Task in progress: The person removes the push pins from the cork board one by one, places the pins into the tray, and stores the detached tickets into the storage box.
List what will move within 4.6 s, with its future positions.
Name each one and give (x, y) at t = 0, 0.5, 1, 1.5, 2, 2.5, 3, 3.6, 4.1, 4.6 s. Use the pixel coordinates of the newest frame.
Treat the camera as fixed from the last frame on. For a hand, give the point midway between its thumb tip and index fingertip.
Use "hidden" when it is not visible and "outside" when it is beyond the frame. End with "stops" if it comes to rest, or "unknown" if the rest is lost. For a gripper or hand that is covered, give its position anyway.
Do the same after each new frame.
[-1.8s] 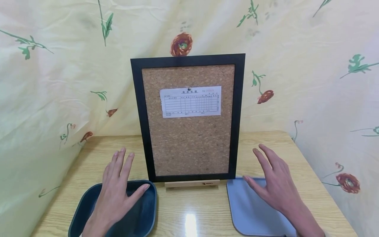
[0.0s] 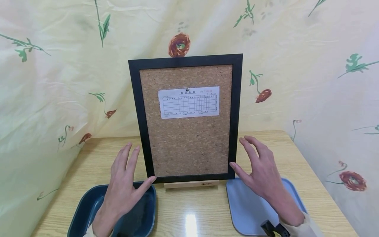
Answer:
left hand: (154, 161) (153, 159) (156, 156) (158, 154) (160, 152) (160, 150) (161, 149) (163, 147) (164, 144) (165, 142)
right hand: (243, 151) (240, 149) (237, 147) (236, 146) (233, 144) (230, 144) (227, 144) (226, 143) (223, 141) (221, 140)

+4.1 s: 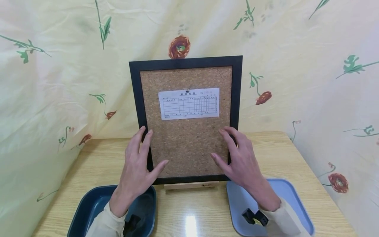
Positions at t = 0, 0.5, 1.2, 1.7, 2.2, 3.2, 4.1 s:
left hand: (165, 145) (165, 143) (168, 140) (170, 138) (171, 136) (172, 133) (173, 130)

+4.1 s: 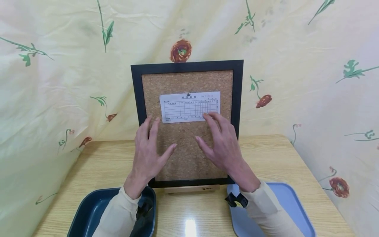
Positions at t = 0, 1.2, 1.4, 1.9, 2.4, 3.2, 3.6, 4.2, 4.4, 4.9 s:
left hand: (174, 132) (174, 129) (174, 129) (174, 127) (175, 125) (176, 120) (177, 119) (176, 115) (175, 114) (174, 111)
right hand: (206, 126) (204, 121) (203, 121) (201, 120) (200, 117) (199, 115) (199, 114) (198, 112) (197, 111) (196, 110)

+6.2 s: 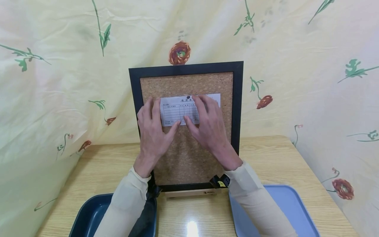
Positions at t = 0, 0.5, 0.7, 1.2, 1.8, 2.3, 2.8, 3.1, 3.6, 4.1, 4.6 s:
right hand: (195, 106) (195, 104) (195, 103) (195, 102) (195, 101) (195, 101) (195, 99) stops

